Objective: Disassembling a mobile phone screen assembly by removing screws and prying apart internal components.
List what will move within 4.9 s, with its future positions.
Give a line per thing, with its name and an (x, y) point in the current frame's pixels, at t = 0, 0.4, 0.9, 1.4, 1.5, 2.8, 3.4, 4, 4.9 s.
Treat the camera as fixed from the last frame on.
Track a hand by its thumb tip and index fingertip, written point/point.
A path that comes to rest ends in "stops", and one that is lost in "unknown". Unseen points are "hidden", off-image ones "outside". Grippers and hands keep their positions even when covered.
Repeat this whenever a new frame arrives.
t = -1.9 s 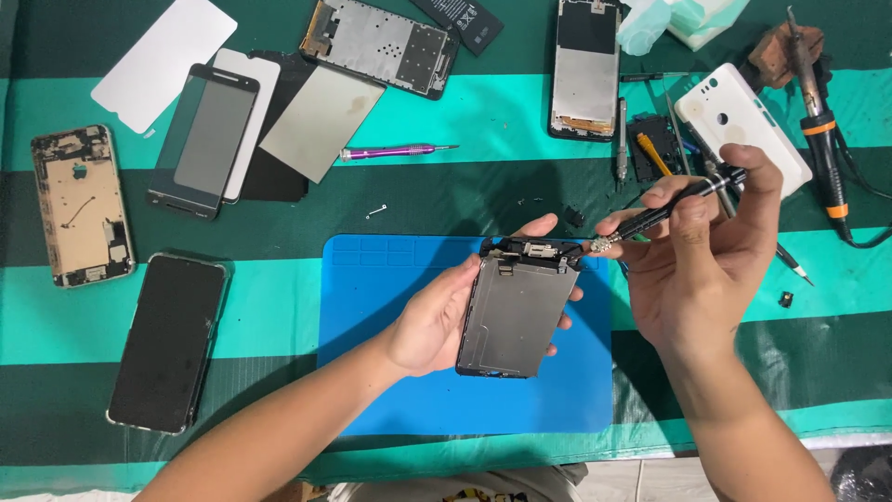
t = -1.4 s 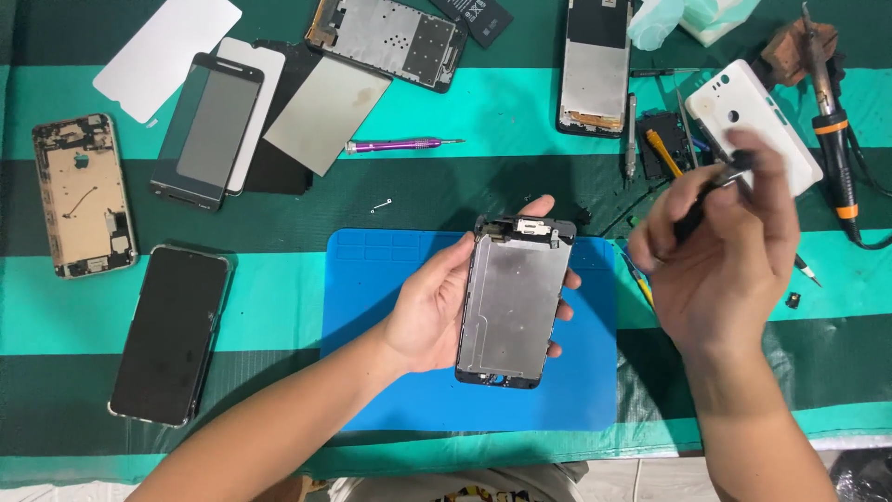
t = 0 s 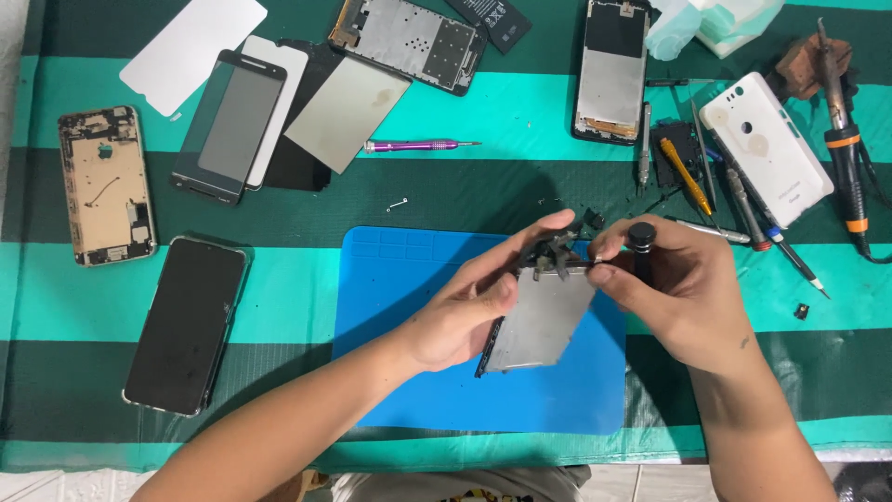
black precision screwdriver: (641, 255) (646, 245) (753, 273) (762, 304) (770, 298) (785, 247) (709, 224) (695, 241) (547, 336)
black phone screen assembly: (510, 290) (504, 284) (509, 277) (503, 271) (504, 270) (442, 306) (396, 307) stops
silver and purple layered backlight panel: (538, 318) (552, 313) (639, 358) (654, 381) (658, 379) (622, 326) (595, 287) (588, 277) (517, 184)
left hand: (513, 281)/(562, 219) (484, 244)/(545, 194) (466, 221)/(537, 178) (469, 233)/(538, 178) (479, 238)/(537, 176) (487, 230)/(488, 229) (562, 344)/(575, 269) (540, 331)/(577, 266) (500, 249)/(511, 172)
right hand: (594, 271)/(602, 261) (609, 266)/(602, 258) (700, 309)/(728, 318) (705, 330)/(732, 354) (727, 329)/(741, 353) (705, 280)/(742, 285) (663, 224)/(651, 229) (652, 226)/(633, 228) (527, 308)/(528, 285)

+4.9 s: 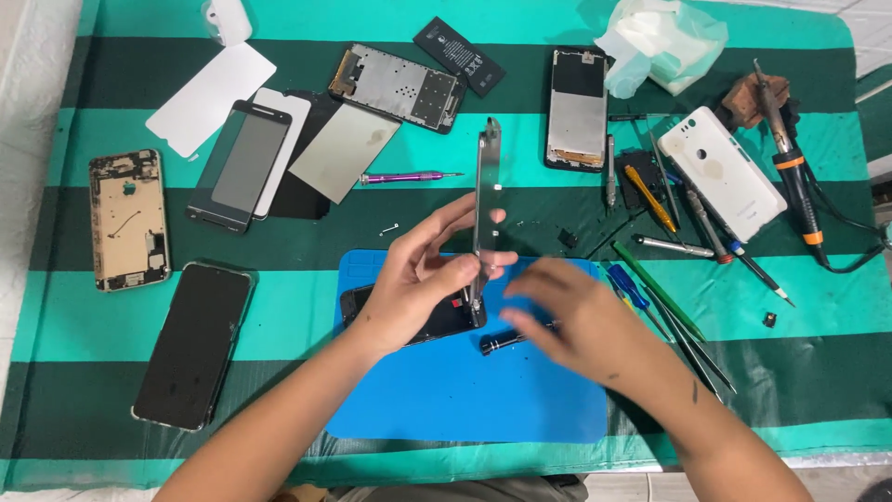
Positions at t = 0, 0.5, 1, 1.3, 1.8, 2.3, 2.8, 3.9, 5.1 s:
silver and purple layered backlight panel: (488, 206) (513, 224) (511, 228) (509, 228) (502, 221) (504, 218) (512, 226) (501, 238) (504, 227)
left hand: (474, 262)/(484, 197) (511, 297)/(505, 226) (515, 298)/(510, 231) (508, 294)/(504, 229) (492, 280)/(488, 219) (479, 280)/(471, 210) (460, 262)/(465, 202) (533, 327)/(503, 216) (495, 302)/(500, 274)
right hand: (506, 319)/(507, 299) (510, 313)/(514, 250) (501, 316)/(513, 251) (507, 318)/(513, 249) (533, 295)/(532, 223) (551, 282)/(539, 231) (592, 250)/(564, 227) (568, 256)/(523, 240) (572, 256)/(528, 236)

